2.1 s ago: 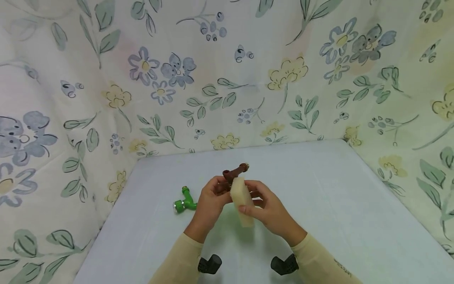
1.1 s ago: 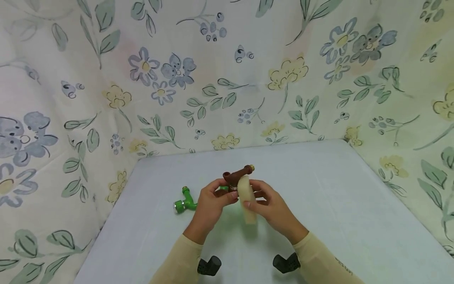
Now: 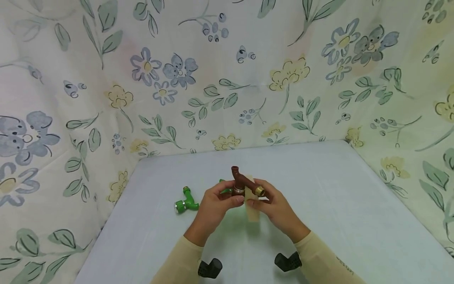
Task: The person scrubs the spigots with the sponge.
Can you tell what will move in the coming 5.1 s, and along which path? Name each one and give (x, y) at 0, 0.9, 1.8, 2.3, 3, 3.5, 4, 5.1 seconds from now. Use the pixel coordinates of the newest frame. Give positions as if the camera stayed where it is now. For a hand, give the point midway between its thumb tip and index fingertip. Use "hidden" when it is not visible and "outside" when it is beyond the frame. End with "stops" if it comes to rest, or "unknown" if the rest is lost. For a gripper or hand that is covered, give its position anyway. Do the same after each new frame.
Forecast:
pale yellow sponge: (252, 201) (245, 202) (248, 200) (246, 202) (249, 200) (249, 192) stops
brown spigot: (243, 182) (233, 181) (233, 174) (232, 176) (228, 188) (229, 184) stops
left hand: (240, 192) (237, 188) (232, 183) (235, 186) (235, 186) (231, 182) stops

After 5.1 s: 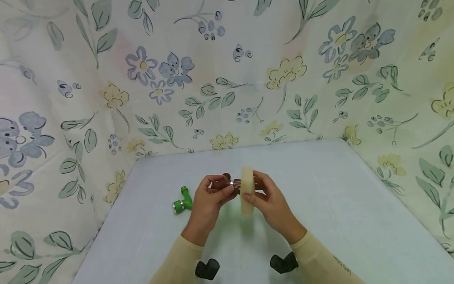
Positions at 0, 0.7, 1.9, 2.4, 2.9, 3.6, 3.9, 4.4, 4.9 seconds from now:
pale yellow sponge: (247, 190) (249, 192) (244, 194) (239, 203) (244, 200) (246, 198) (251, 195) (255, 194) (260, 195)
brown spigot: (227, 183) (228, 184) (223, 184) (220, 183) (198, 193) (199, 209) (202, 201) stops
left hand: (227, 183) (228, 183) (225, 181) (212, 179) (183, 203) (183, 217) (184, 202) (210, 169) (236, 178)
right hand: (247, 184) (248, 187) (244, 190) (238, 198) (244, 194) (246, 194) (251, 190) (255, 190) (261, 190)

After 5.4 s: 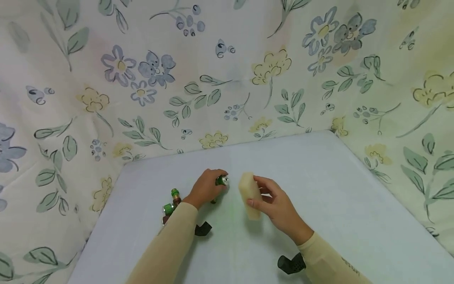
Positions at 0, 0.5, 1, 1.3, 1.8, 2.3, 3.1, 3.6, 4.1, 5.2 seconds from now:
pale yellow sponge: (250, 195) (242, 194) (236, 201) (238, 198) (243, 187) (239, 192) (231, 202) (237, 198) (244, 189) (232, 202)
green spigot: (220, 183) (236, 183) hidden hidden hidden hidden hidden hidden hidden hidden
left hand: (226, 181) (221, 171) (219, 177) (219, 179) (221, 182) (220, 179) stops
right hand: (251, 190) (243, 189) (234, 197) (236, 193) (243, 182) (238, 188) (228, 199) (235, 193) (244, 185) (231, 200)

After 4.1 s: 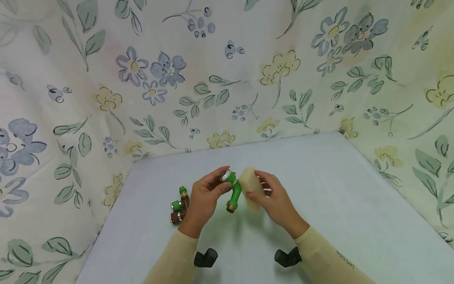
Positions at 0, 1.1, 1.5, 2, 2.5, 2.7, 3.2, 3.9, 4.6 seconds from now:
pale yellow sponge: (251, 188) (240, 200) (241, 199) (249, 191) (243, 197) (236, 205) (239, 200) (245, 191) (254, 184)
green spigot: (236, 185) (230, 176) (229, 177) (235, 188) (230, 182) (230, 179) (225, 180) (231, 183) (234, 186)
left hand: (228, 177) (226, 174) (226, 175) (228, 179) (227, 177) (224, 176) (217, 172) (223, 178) (225, 180)
right hand: (251, 183) (238, 198) (239, 195) (247, 185) (241, 194) (234, 203) (238, 196) (244, 186) (253, 178)

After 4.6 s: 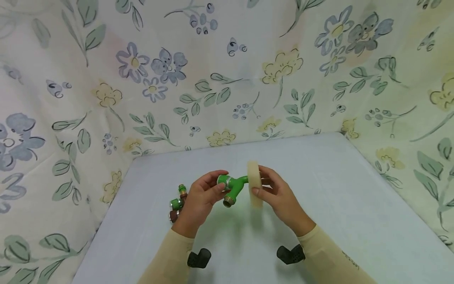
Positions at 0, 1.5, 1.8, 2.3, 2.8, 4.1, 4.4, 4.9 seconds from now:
pale yellow sponge: (255, 184) (244, 195) (249, 190) (254, 181) (249, 185) (245, 193) (248, 187) (253, 185)
right hand: (254, 178) (243, 190) (247, 186) (253, 177) (250, 182) (244, 187) (247, 184) (253, 181)

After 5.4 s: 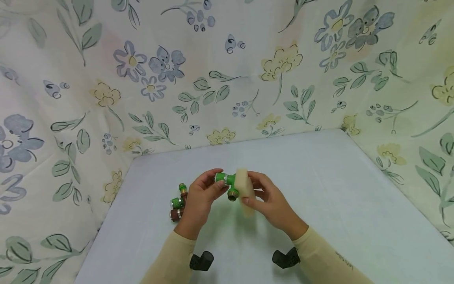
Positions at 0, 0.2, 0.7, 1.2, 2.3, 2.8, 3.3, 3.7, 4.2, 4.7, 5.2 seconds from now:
pale yellow sponge: (245, 192) (243, 194) (237, 192) (241, 187) (250, 183) (244, 189) (241, 193) (246, 188) (251, 182) (249, 185) (244, 191)
green spigot: (231, 181) (229, 178) (240, 167) (227, 191) (236, 187) (232, 189) (229, 186) (233, 185) (237, 186) (236, 186) (231, 184)
left hand: (222, 177) (221, 176) (234, 184) (236, 190) (238, 193) (236, 190) stops
right hand: (244, 188) (243, 188) (238, 190) (241, 185) (250, 177) (242, 186) (239, 189) (244, 183) (250, 175) (248, 179) (243, 185)

